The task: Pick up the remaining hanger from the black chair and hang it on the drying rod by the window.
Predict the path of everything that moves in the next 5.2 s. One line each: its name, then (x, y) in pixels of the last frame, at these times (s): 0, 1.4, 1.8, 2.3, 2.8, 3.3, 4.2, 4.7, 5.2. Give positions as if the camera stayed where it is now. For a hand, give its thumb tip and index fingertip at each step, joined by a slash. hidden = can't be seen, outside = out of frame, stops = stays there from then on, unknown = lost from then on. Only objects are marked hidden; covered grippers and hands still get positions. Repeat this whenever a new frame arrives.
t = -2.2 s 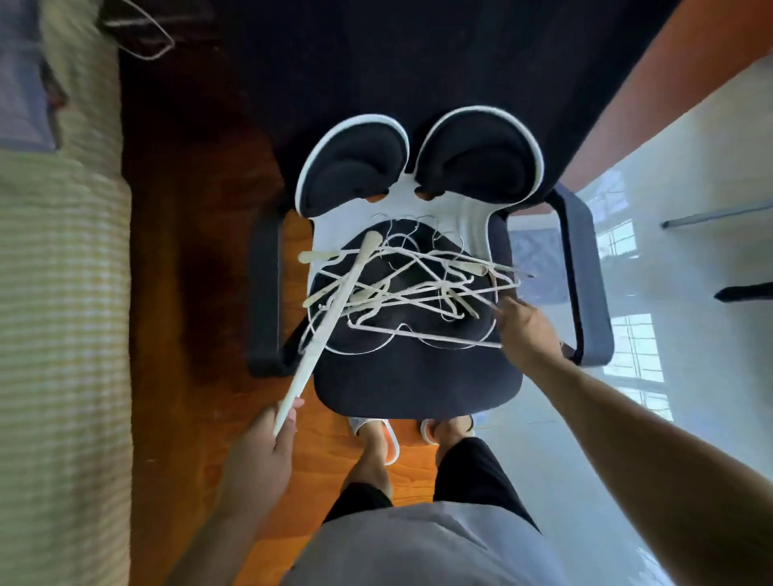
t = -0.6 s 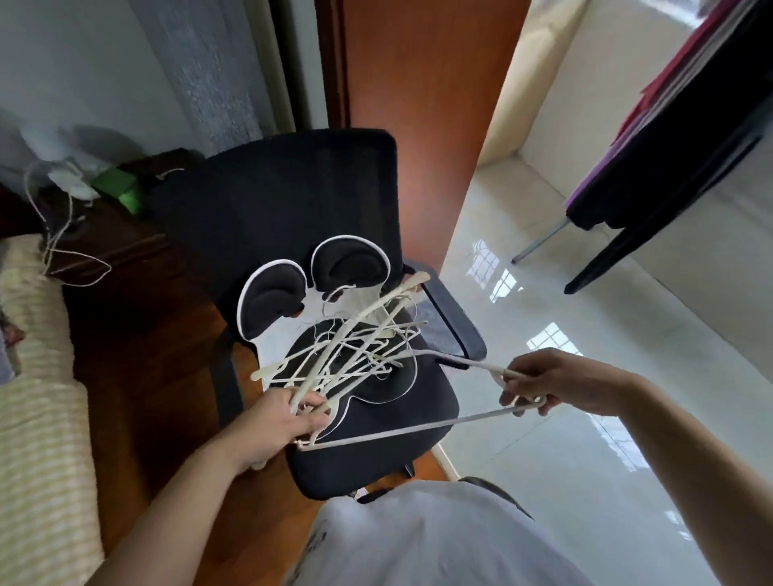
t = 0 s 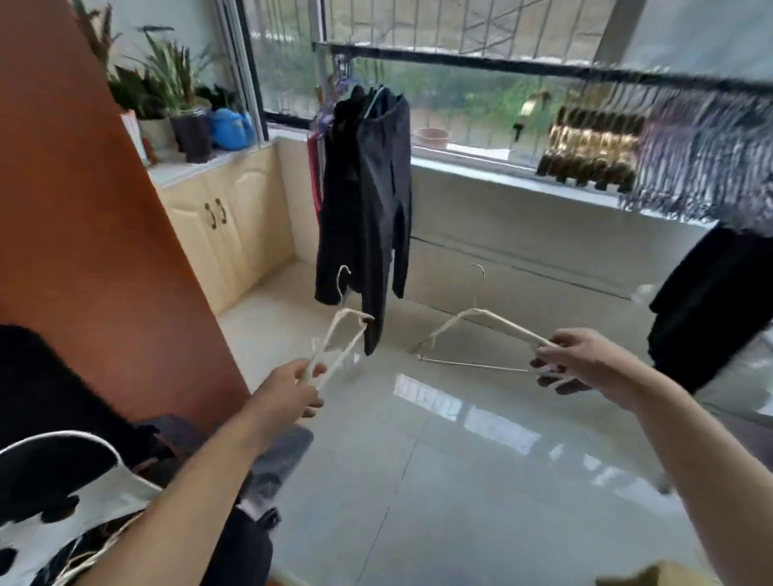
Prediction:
white plastic hanger: (341, 335) (428, 69) (455, 69) (458, 97) (455, 98) (479, 104) (495, 124) hidden hidden
white plastic hanger: (483, 336) (484, 87) (496, 91) (487, 98) (501, 98) (507, 107) (509, 130) hidden hidden
left hand: (310, 397)/(324, 378) (425, 91)/(431, 98) (451, 92)/(455, 100) (449, 119)/(451, 117) (437, 130)/(448, 123) (461, 131)/(471, 129) (364, 294)/(365, 293) outside outside
right hand: (538, 354)/(538, 361) (481, 106)/(477, 116) (492, 106)/(498, 110) (486, 112)/(487, 119) (488, 119)/(493, 121) (501, 125)/(507, 127) (396, 261)/(396, 267) (182, 468)/(187, 477) (189, 583)/outside

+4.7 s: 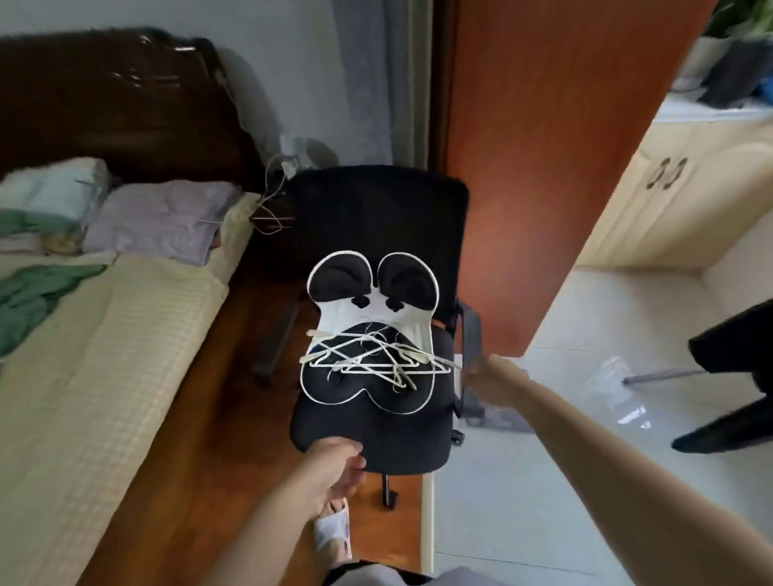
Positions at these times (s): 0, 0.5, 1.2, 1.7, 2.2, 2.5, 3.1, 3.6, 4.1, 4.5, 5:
white plastic hanger: (366, 350) (366, 350) (357, 352) (362, 350) (331, 359) (292, 370) (285, 378) (288, 347) (343, 379) (397, 435) (435, 444)
white plastic hanger: (360, 354) (360, 354) (360, 354) (360, 354) (360, 354) (364, 349) (359, 348) (352, 377) (385, 436) (464, 518) (508, 536)
left hand: (356, 454)/(363, 453) (277, 387)/(282, 390) (302, 400)/(310, 399) (337, 386)/(343, 383) (333, 383)/(332, 383) (294, 399)/(295, 402) (283, 409)/(284, 409) (270, 380)/(281, 372) (308, 402)/(319, 414) (359, 479)/(374, 478) (398, 496)/(413, 490)
right hand: (472, 376)/(469, 384) (408, 425)/(405, 423) (404, 390)/(402, 392) (402, 389)/(403, 391) (351, 396)/(356, 395) (406, 354)/(408, 351) (393, 347)/(401, 348) (394, 408)/(393, 414) (455, 461)/(454, 472) outside outside

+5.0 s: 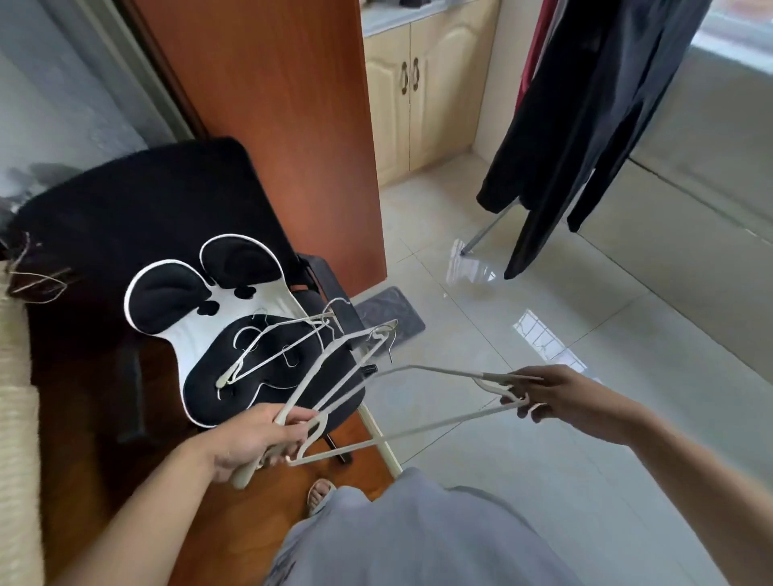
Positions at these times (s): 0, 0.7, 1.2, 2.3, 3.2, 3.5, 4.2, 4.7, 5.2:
white plastic hanger: (329, 375) (363, 355) (426, 359) (422, 338) (517, 256) (612, 172) outside outside outside
white plastic hanger: (408, 396) (444, 397) (490, 438) (486, 408) (716, 318) (742, 192) outside outside outside
left hand: (311, 430)/(324, 418) (341, 411)/(353, 397) (395, 408)/(410, 403) (380, 399)/(396, 388) (491, 299)/(498, 285) (578, 201)/(583, 198) outside outside outside
right hand: (517, 391)/(499, 393) (532, 390)/(530, 415) (566, 318)/(555, 337) (555, 355)/(542, 375) (758, 371)/(737, 379) (749, 268)/(748, 253) outside outside outside

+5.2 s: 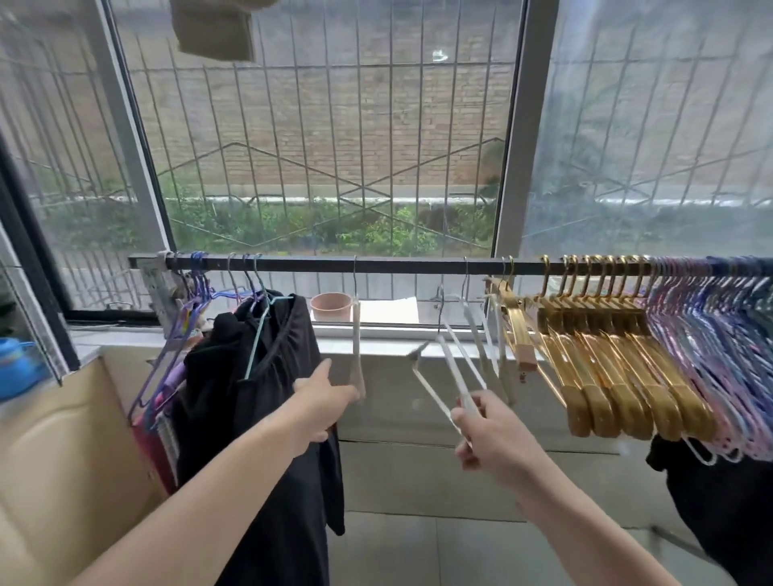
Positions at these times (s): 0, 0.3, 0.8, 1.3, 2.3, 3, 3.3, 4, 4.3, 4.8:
white plastic hanger: (444, 377) (428, 312) (424, 327) (459, 312) hidden hidden hidden hidden hidden hidden
left hand: (352, 389)/(328, 354) (325, 390)/(311, 357) (325, 393)/(317, 365) (352, 413)/(338, 384) unknown
right hand: (456, 409)/(452, 410) (423, 335)/(422, 337) (426, 344)/(419, 361) (456, 354)/(465, 323) unknown

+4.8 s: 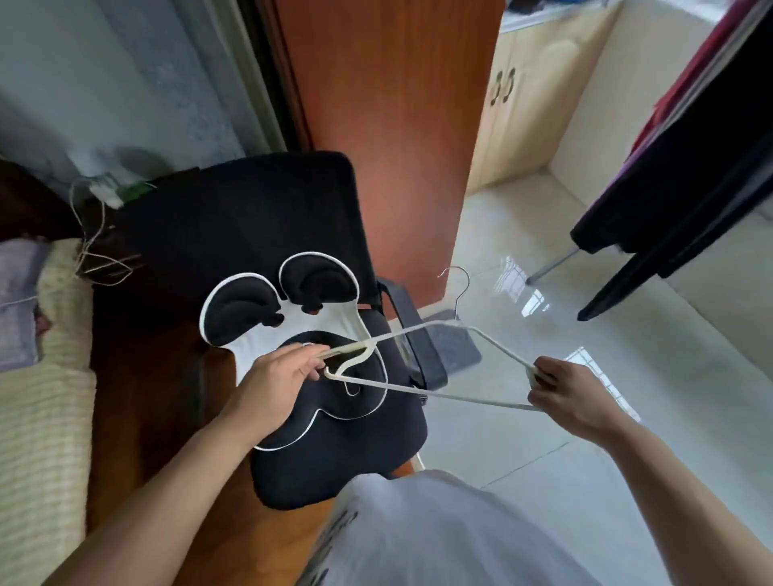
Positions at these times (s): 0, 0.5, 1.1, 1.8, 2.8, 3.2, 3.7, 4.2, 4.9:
white plastic hanger: (437, 359) outside outside outside outside outside outside outside outside
left hand: (308, 361)/(327, 350) (650, 311)/(644, 306) outside outside outside outside outside outside outside
right hand: (539, 398)/(554, 393) outside outside outside outside outside outside outside outside

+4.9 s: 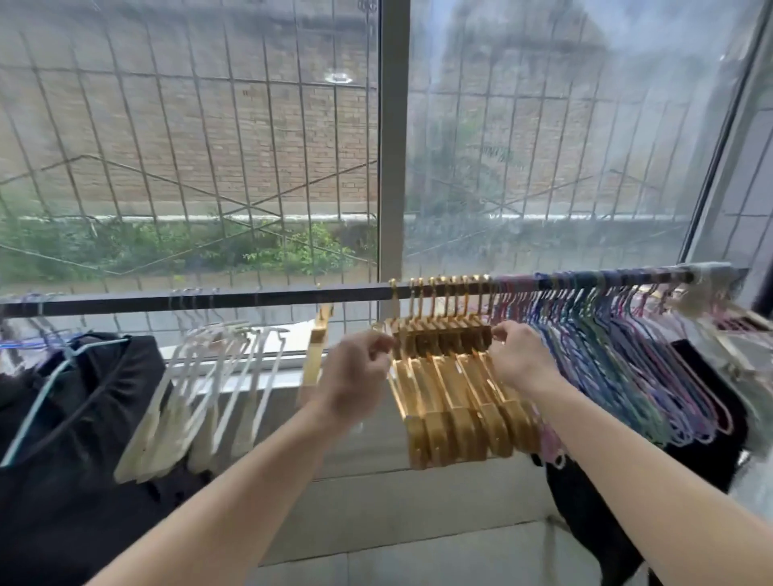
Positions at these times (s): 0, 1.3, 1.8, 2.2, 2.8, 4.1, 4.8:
bunch of gold hangers: (453, 387) (404, 387) (382, 379) (379, 367) stops
bunch of thin colorful hangers: (610, 362) (610, 362) (610, 362) (578, 369) (564, 365) (571, 364) (576, 365)
left hand: (381, 351)/(393, 341) (352, 345)/(342, 326) (380, 354)/(364, 329) (505, 340)/(510, 316) (453, 339)/(450, 336) (435, 339)/(431, 323) (507, 304)/(506, 269)
right hand: (493, 345)/(492, 334) (426, 362)/(418, 339) (448, 356)/(444, 325) (568, 336)/(564, 322) (548, 337)/(543, 323) (538, 337)/(528, 315) (543, 330)/(535, 308)

